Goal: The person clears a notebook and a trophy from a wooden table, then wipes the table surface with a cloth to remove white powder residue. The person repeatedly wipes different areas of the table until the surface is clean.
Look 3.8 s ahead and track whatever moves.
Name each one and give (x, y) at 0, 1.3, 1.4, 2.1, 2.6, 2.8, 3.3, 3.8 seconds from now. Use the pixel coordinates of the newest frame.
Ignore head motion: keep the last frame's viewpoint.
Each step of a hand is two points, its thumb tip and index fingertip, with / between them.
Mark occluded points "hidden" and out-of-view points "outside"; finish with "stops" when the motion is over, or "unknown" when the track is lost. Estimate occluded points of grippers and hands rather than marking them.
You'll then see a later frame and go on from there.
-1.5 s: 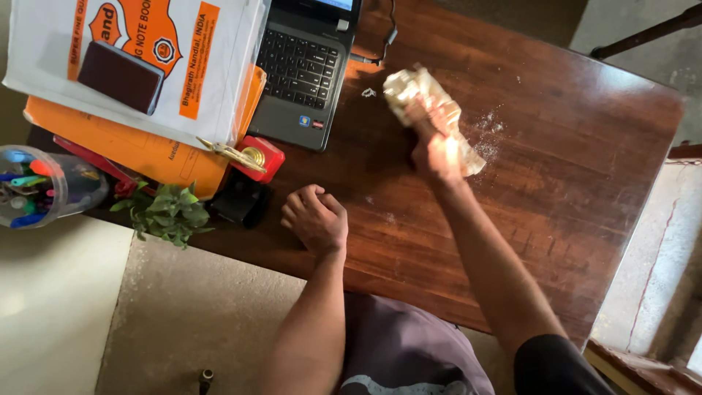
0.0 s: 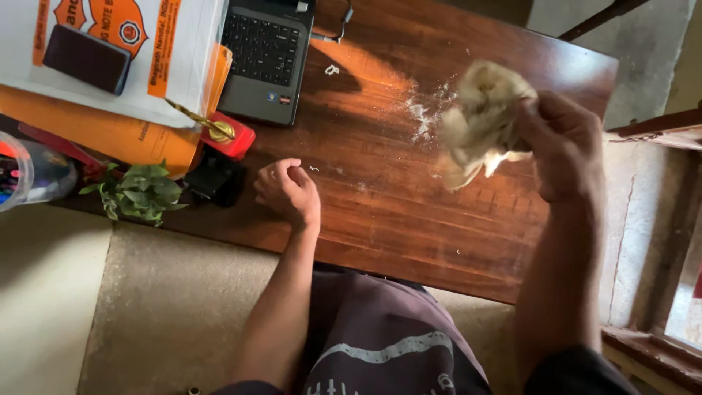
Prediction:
beige cleaning cloth: (485, 121) (469, 207) (467, 219) (542, 111) (449, 149) (444, 169) (415, 187) (354, 194)
left hand: (298, 163)/(297, 159) (463, 169)/(463, 189) (454, 162)/(457, 186) (442, 139)/(460, 159) (431, 102)/(467, 89) (402, 94)/(426, 99) (381, 178)/(387, 157) (314, 204)/(328, 196)
right hand: (522, 104)/(512, 110) (535, 151)/(495, 128) (504, 166)/(480, 136) (566, 171)/(638, 102) (521, 169)/(538, 107) (494, 153)/(500, 122) (458, 179)/(456, 149) (393, 219)/(387, 207)

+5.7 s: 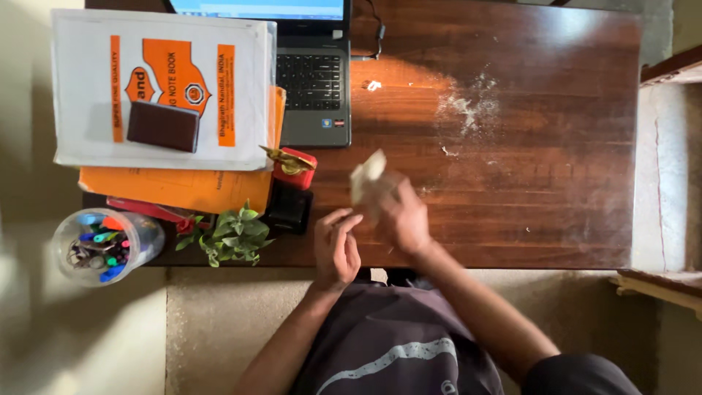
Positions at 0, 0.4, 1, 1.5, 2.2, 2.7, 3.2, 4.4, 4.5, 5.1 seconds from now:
beige cleaning cloth: (370, 181) (387, 197) (416, 178) (437, 196) (398, 222) (472, 125) (456, 199) (475, 160) (478, 197) (496, 118)
left hand: (348, 230)/(358, 217) (365, 222)/(373, 215) (378, 222)/(386, 217) (420, 216)/(427, 202) (368, 225)/(365, 207) (406, 210)/(405, 192) (419, 213)/(414, 193) (422, 212)/(417, 195) (422, 212)/(418, 194) (464, 200)/(452, 183)
right hand: (378, 203)/(376, 187) (390, 224)/(376, 204) (426, 192)/(421, 177) (441, 220)/(421, 207) (404, 242)/(386, 235) (469, 142)/(464, 122) (461, 218)/(450, 203) (487, 182)/(478, 165) (494, 211)/(482, 198) (502, 137)/(486, 129)

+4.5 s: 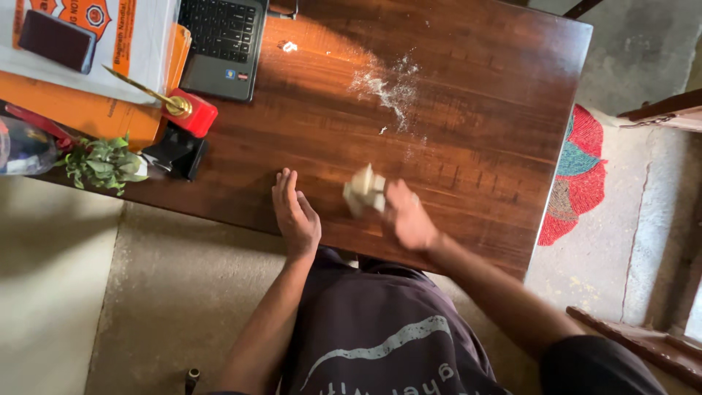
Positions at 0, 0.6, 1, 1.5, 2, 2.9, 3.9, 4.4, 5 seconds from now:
beige cleaning cloth: (366, 192) (410, 117) (423, 212) (453, 183) (454, 180) (496, 134) (518, 157) (544, 117) (529, 83)
left hand: (298, 192)/(292, 171) (349, 192)/(334, 170) (369, 193)/(363, 172) (401, 199)/(400, 177) (391, 197)/(396, 178) (381, 188)/(381, 169) (377, 135)/(361, 113) stops
right hand: (381, 211)/(371, 194) (417, 139)/(397, 127) (437, 235)/(421, 219) (462, 200)/(446, 187) (477, 186)/(463, 179) (493, 139)/(494, 124) (504, 150)/(543, 153) (543, 127)/(563, 100) (517, 91)/(543, 66)

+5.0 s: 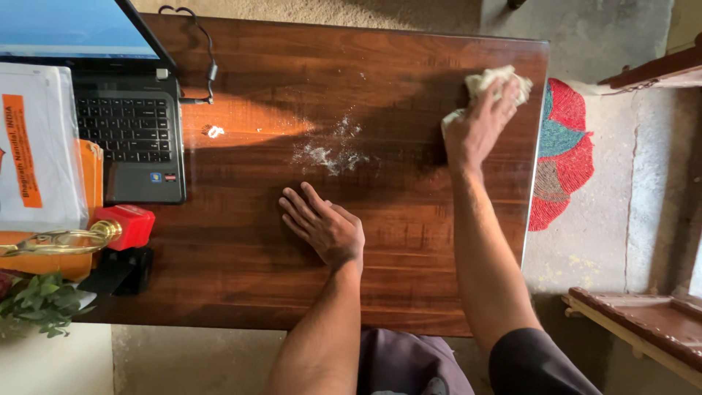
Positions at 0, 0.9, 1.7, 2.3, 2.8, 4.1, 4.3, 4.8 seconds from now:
beige cleaning cloth: (490, 93) (495, 50) (503, 76) (454, 92) (450, 101) (398, 108) (380, 95) (339, 205)
left hand: (328, 201)/(301, 182) (334, 200)/(306, 181) (236, 187)/(235, 191) (237, 180)/(233, 184) (238, 181)/(235, 185) (229, 188)/(225, 191) stops
right hand: (478, 103)/(504, 72) (487, 48)/(502, 22) (492, 73)/(517, 55) (468, 91)/(468, 73) (441, 125)/(462, 90) (397, 121)/(427, 92) (386, 97)/(403, 70) (345, 209)/(349, 193)

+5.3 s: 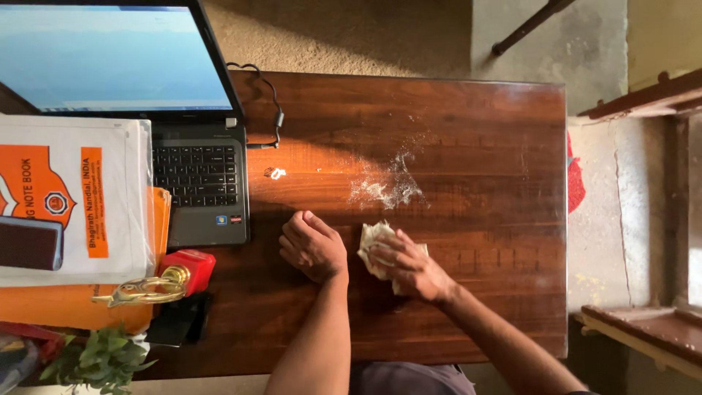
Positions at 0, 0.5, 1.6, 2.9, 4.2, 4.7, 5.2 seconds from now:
beige cleaning cloth: (384, 250) (403, 139) (448, 100) (296, 239) (285, 155) (311, 108) (366, 87)
left hand: (307, 212)/(303, 215) (307, 211)/(304, 212) (305, 212)/(303, 213) (248, 256)/(247, 250) (250, 242)/(242, 232) (250, 236)/(244, 226) (247, 237)/(243, 227)
right hand: (391, 276)/(374, 264) (405, 158)/(390, 153) (448, 81)/(456, 72) (291, 256)/(269, 249) (273, 168)/(265, 157) (306, 126)/(302, 111) (360, 96)/(355, 70)

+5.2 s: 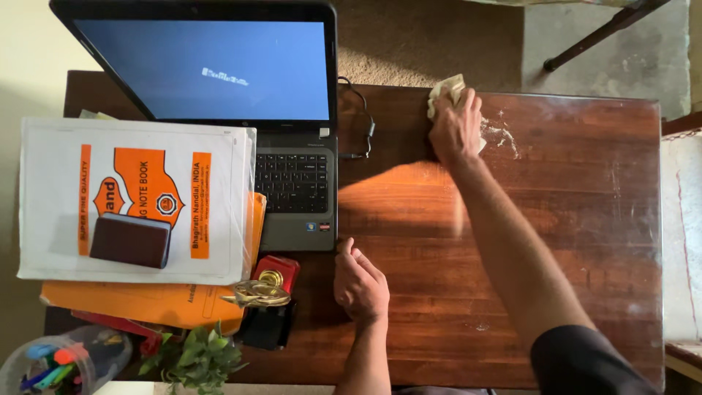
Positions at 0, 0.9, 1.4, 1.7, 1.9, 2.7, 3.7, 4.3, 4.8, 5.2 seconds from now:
beige cleaning cloth: (451, 101) (443, 131) (441, 349) (450, 284) (456, 226) (463, 91) (511, 132) (611, 179) (519, 59) (625, 221)
left hand: (353, 248)/(347, 238) (358, 251)/(356, 244) (363, 253)/(364, 244) (393, 208)/(392, 200) (398, 185)/(396, 177) (441, 171)/(422, 153) stops
right hand: (444, 110)/(441, 85) (439, 148)/(424, 129) (453, 367)/(436, 355) (459, 298)/(439, 289) (462, 241)/(443, 232) (469, 100)/(452, 91) (505, 149)/(499, 131) (610, 176)/(629, 160) (521, 75)/(538, 49) (602, 200)/(619, 188)

